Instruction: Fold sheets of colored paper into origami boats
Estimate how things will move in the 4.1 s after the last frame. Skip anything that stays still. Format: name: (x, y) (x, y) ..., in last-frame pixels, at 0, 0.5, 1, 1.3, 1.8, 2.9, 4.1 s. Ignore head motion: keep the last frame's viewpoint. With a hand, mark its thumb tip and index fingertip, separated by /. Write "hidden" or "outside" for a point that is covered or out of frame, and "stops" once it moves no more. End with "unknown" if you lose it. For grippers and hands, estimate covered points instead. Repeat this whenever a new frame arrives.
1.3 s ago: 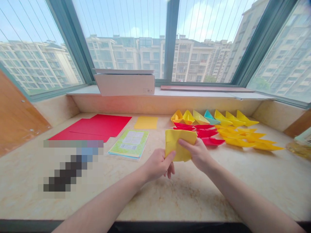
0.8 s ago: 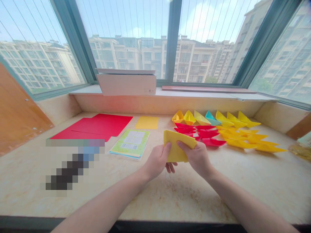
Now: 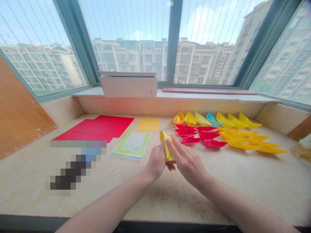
folded yellow origami paper: (167, 146) (168, 141) (169, 139) (169, 139) (170, 138) (166, 136) (173, 148)
left hand: (166, 139)/(175, 155) (176, 147)/(176, 148) (169, 143)/(172, 142) (169, 141)/(172, 142) (170, 139)/(173, 143) (171, 143)/(170, 148) (177, 149)/(172, 157)
right hand: (176, 154)/(170, 140) (173, 158)/(170, 139) (184, 143)/(178, 136) (183, 142)/(178, 137) (185, 140)/(178, 132) (183, 142)/(175, 148) (180, 150)/(179, 164)

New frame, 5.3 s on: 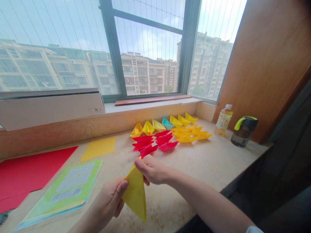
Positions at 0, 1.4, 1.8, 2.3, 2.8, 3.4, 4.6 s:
folded yellow origami paper: (136, 190) (128, 181) (129, 162) (123, 173) stops
left hand: (128, 182)/(130, 195) (120, 171)/(123, 186) (123, 172)/(117, 157) (124, 176)/(123, 159) (122, 175)/(121, 161) (116, 172)/(120, 160) (127, 185)/(123, 160)
right hand: (131, 164)/(145, 182) (128, 171)/(131, 181) (130, 166)/(129, 168) (125, 175)/(118, 173) (126, 174)/(121, 180) (123, 178)/(121, 166) (128, 180)/(120, 172)

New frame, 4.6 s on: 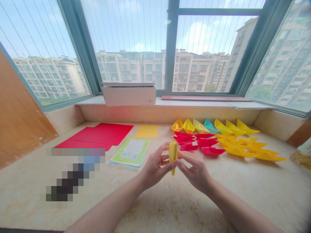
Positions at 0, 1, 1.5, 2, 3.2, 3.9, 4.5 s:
folded yellow origami paper: (173, 155) (169, 156) (173, 155) (176, 161) (171, 158) (175, 163) (179, 162)
left hand: (176, 165)/(173, 144) (170, 160)/(169, 144) (170, 158)/(170, 140) (177, 170)/(174, 141) (177, 165)/(171, 155) (178, 165)/(178, 162) (179, 162)/(177, 169)
right hand: (176, 162)/(171, 152) (176, 162)/(170, 149) (179, 153)/(179, 145) (183, 157)/(176, 151) (176, 156)/(175, 155) (179, 152)/(182, 163) (179, 155)/(180, 163)

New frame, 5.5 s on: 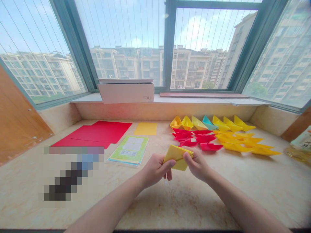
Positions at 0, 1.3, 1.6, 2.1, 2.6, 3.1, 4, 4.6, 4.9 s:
folded yellow origami paper: (177, 158) (172, 152) (172, 150) (173, 159) (175, 165) (174, 167) (174, 166) (175, 162) (175, 159)
left hand: (175, 160)/(172, 172) (174, 158)/(168, 138) (173, 153)/(173, 144) (172, 155)/(171, 153) (177, 158)/(176, 162) (172, 152)/(174, 158) (171, 152)/(172, 157) (168, 148)/(170, 151) (166, 146)/(168, 150)
right hand: (183, 153)/(179, 162) (180, 155)/(169, 148) (177, 153)/(175, 142) (175, 154)/(175, 157) (173, 153)/(174, 159) (172, 153)/(166, 152) (174, 150)/(174, 156) (179, 146)/(174, 144) (181, 143)/(177, 143)

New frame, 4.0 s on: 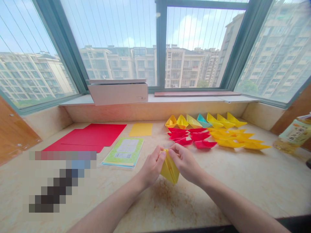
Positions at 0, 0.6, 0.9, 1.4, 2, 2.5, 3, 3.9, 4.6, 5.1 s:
folded yellow origami paper: (169, 166) (170, 162) (170, 160) (166, 154) (163, 153) (165, 149) (165, 148) (166, 151) (169, 155) (167, 155)
left hand: (165, 152)/(167, 157) (162, 149)/(164, 151) (160, 147)/(163, 150) (152, 144)/(153, 143) (148, 142)/(151, 143) (162, 156)/(157, 134) (166, 156)/(160, 137) (165, 160)/(165, 141) (169, 163)/(170, 146) (166, 162)/(171, 149)
right hand: (169, 150)/(169, 156) (173, 146)/(168, 144) (175, 143)/(171, 143) (176, 153)/(175, 138) (164, 167)/(169, 142) (167, 163)/(167, 140) (169, 160)/(166, 140) (172, 156)/(167, 145) (175, 149)/(173, 145) (171, 156)/(167, 146)

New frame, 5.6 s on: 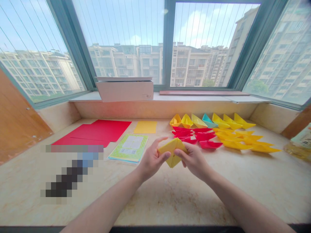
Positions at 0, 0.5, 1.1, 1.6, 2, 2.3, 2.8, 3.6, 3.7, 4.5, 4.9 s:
folded yellow origami paper: (173, 151) (177, 145) (175, 142) (173, 139) (169, 146) (175, 158) (175, 153) (168, 146) stops
left hand: (171, 155)/(170, 140) (174, 154)/(178, 153) (172, 153)/(167, 136) (166, 146)/(165, 142) (165, 144)/(166, 144) (170, 155)/(173, 154) (175, 165)/(176, 148) (169, 152)/(170, 140) (170, 156)/(169, 142) (172, 157)/(168, 144) (169, 154)/(169, 146)
right hand: (175, 149)/(178, 155) (180, 142)/(177, 146) (180, 141)/(177, 148) (176, 143)/(173, 144) (186, 140)/(172, 144) (179, 147)/(169, 155) (180, 145)/(177, 144) (171, 155)/(167, 142) (171, 154)/(167, 142) (172, 156)/(170, 143) (171, 158)/(171, 142)

